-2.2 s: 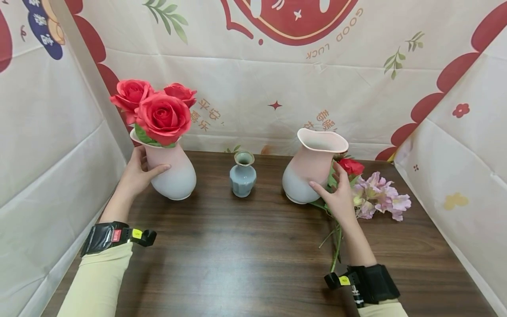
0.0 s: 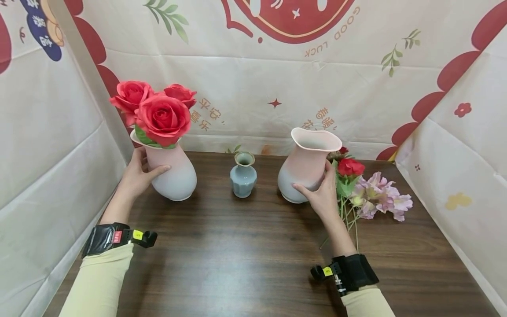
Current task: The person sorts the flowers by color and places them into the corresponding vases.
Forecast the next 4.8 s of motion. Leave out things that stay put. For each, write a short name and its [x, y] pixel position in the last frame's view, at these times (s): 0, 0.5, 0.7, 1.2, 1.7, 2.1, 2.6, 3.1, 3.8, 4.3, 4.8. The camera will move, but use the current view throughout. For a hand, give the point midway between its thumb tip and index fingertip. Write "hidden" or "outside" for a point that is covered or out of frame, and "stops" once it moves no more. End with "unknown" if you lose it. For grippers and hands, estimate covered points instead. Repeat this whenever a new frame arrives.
red rose: [350, 169] [350, 169] [350, 169] [350, 169] [350, 169] [350, 169] [357, 162] [385, 147] [404, 158] [387, 170] [349, 176]
right hand: [317, 171] [331, 175] [340, 179] [361, 201] [351, 224] [348, 229] [353, 224] [360, 218] [359, 215] [350, 215] [334, 215]

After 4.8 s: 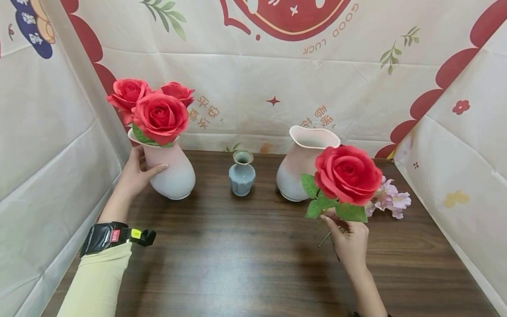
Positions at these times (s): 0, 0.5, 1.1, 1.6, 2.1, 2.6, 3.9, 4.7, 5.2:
red rose: [348, 177] [314, 181] [281, 165] [254, 122] [221, 75] [201, 29] [184, 36] [213, 74] [179, 80]
right hand: [332, 215] [316, 210] [280, 195] [246, 177] [208, 152] [182, 124] [184, 136] [176, 127] [182, 136]

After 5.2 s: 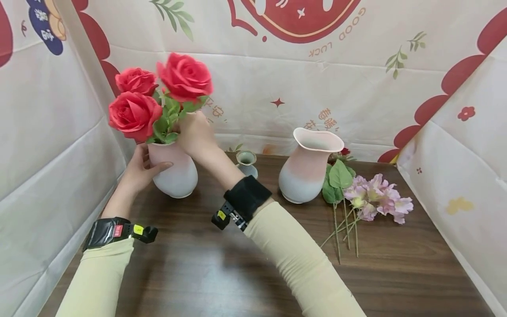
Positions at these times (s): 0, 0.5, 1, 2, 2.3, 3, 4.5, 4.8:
red rose: [185, 79] [208, 111] [200, 109] [194, 116] stops
left hand: [169, 151] [169, 150] [169, 149] [169, 152] [169, 151] [169, 151] [240, 164] [248, 171]
right hand: [187, 135] [185, 133] [188, 120] [193, 137] [211, 145] [242, 155] [263, 164] [263, 167]

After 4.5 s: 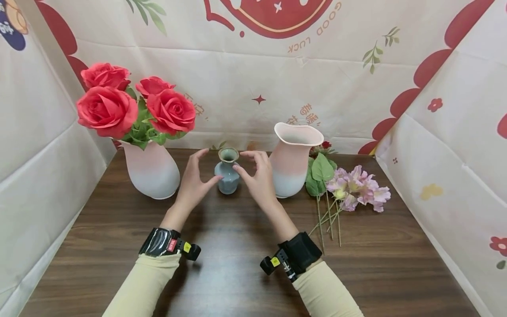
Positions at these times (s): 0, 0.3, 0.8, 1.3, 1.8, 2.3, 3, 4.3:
pink-purple iris flower: [360, 182] [360, 182] [360, 182] [360, 182] [360, 182] [360, 182] [359, 180] [375, 147]
left hand: [222, 162] [231, 168] stops
right hand: [245, 160] [246, 163] [269, 178] [327, 196] [361, 205] [361, 208] [356, 202] [355, 177]

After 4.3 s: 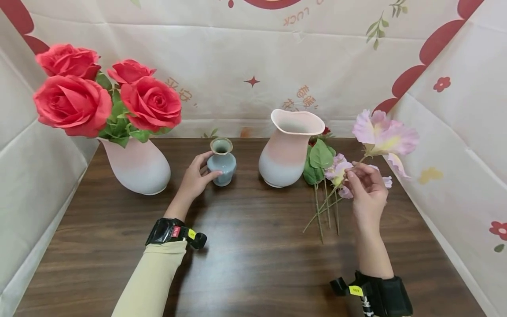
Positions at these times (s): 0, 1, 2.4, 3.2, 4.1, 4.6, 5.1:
pink-purple iris flower: [384, 137] [319, 114] [239, 73] [232, 76] [211, 136] stops
right hand: [358, 168] [298, 152] [238, 115] [235, 117] [242, 146] [249, 154] [255, 160]

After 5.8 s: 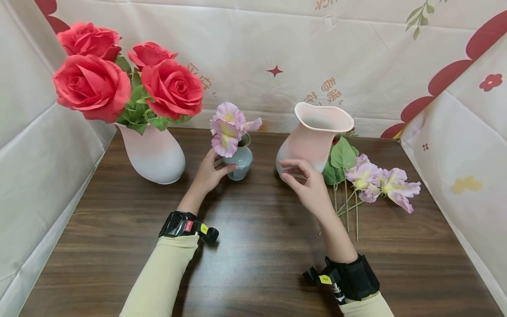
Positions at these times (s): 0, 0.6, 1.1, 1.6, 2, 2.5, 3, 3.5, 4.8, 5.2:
right hand: [290, 169] [310, 176] [326, 181] [340, 184] [350, 187] [357, 192] [362, 195] [365, 195] stops

